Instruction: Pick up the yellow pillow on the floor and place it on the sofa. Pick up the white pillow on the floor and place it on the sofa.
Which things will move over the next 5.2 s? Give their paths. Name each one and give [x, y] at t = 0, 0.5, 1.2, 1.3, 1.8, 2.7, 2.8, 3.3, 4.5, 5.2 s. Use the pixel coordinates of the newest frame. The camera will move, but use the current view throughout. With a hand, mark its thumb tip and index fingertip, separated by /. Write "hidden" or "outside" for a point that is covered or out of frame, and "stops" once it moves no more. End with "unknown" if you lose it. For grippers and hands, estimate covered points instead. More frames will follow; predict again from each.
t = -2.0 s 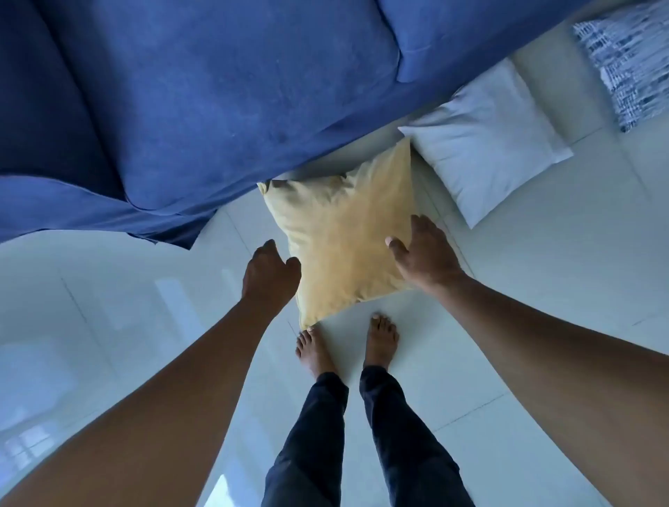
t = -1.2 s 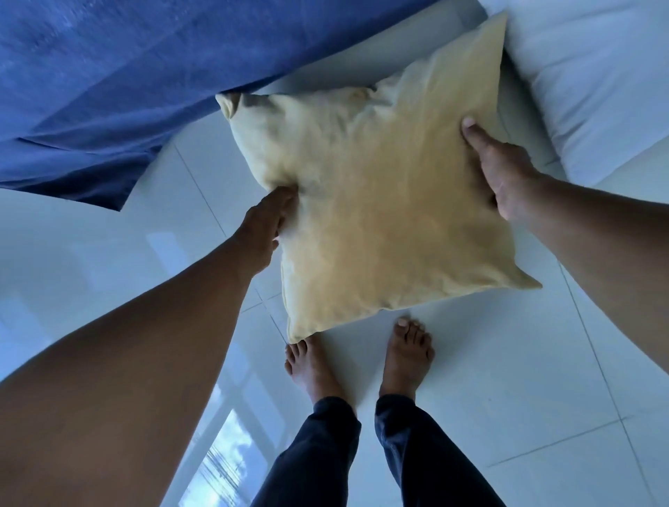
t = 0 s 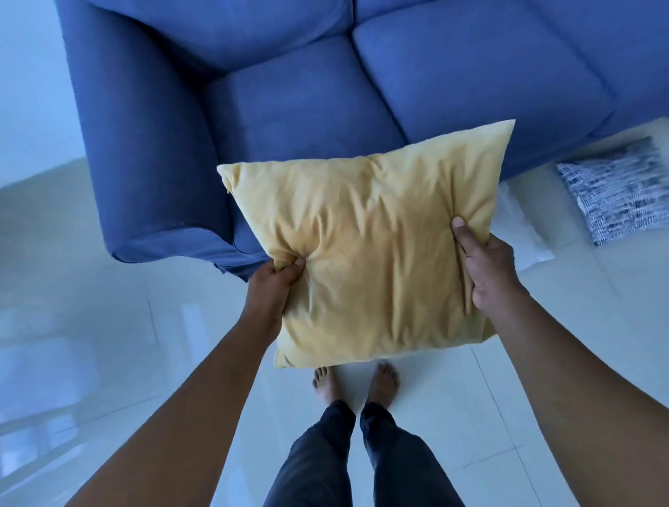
yellow pillow: [376, 253] [342, 173] [287, 87] [284, 78] [276, 60] [275, 70] [276, 70] [275, 79] [241, 76] [241, 76]
left hand: [304, 264]/[304, 261] [235, 190]/[236, 183] [150, 33]/[165, 59] [146, 21]/[160, 42] outside outside outside outside outside [559, 74]/[560, 39]
right hand: [455, 217]/[454, 229] [431, 114]/[430, 122] outside outside outside outside outside outside outside [606, 106]/[659, 105]

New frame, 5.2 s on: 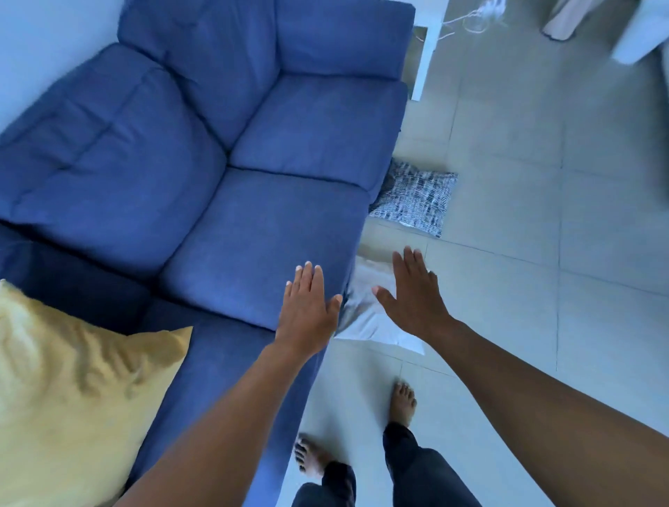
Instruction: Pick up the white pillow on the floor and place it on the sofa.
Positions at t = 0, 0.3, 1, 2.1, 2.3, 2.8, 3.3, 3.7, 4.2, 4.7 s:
white pillow: [371, 305] [371, 305] [371, 305] [385, 305] [399, 300] [423, 275] [420, 236] [376, 204] [281, 186] [216, 189]
left hand: [335, 293]/[312, 265] [386, 283]/[365, 255] [391, 259]/[376, 247] [370, 275]/[366, 284] [380, 272]/[377, 280] [398, 244]/[390, 249] [388, 202]/[377, 207] [328, 182]/[320, 191] [210, 181]/[208, 193] [151, 184]/[142, 192]
right hand: [378, 284]/[399, 253] [435, 277]/[454, 252] [430, 258]/[446, 245] [415, 278]/[421, 290] [426, 274]/[428, 283] [462, 242]/[463, 250] [485, 198]/[484, 201] [440, 151]/[439, 154] [303, 109]/[310, 116] [216, 102]/[216, 103]

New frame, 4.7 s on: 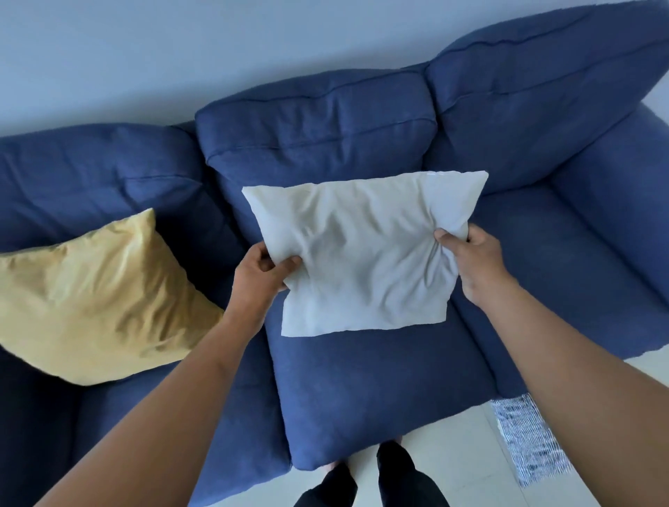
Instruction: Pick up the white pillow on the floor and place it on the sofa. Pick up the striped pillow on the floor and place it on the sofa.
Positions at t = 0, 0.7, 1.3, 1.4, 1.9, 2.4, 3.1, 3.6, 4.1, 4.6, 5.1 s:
white pillow: [364, 253] [338, 230] [335, 227] [335, 227] [319, 231] stops
striped pillow: [531, 437] [531, 437] [531, 437] [531, 437] [531, 437] [531, 437] [531, 437] [531, 437] [531, 437] [544, 415] [564, 429]
left hand: [298, 256]/[288, 249] [293, 232]/[286, 237] [256, 190]/[259, 202] [257, 190]/[260, 201] [275, 221]/[282, 221] [406, 262]/[386, 240] outside outside [632, 403]/[616, 383] [558, 370]/[537, 361] [588, 392]/[554, 386]
right hand: [436, 228]/[437, 226] [387, 203]/[390, 198] [403, 161]/[405, 166] [403, 161]/[403, 165] [413, 187]/[415, 184] [488, 256]/[510, 236] outside outside outside [605, 443]/[599, 460] [623, 453]/[616, 456]

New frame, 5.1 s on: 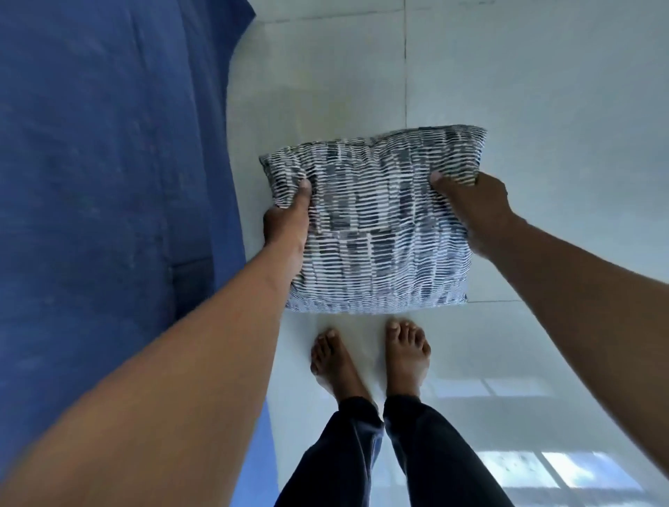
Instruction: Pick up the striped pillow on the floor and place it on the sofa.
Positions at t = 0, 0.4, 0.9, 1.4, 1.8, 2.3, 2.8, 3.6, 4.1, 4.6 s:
striped pillow: [376, 222] [417, 123] hidden hidden hidden hidden hidden hidden hidden hidden
left hand: [310, 172]/[301, 207] outside/[215, 89] unknown

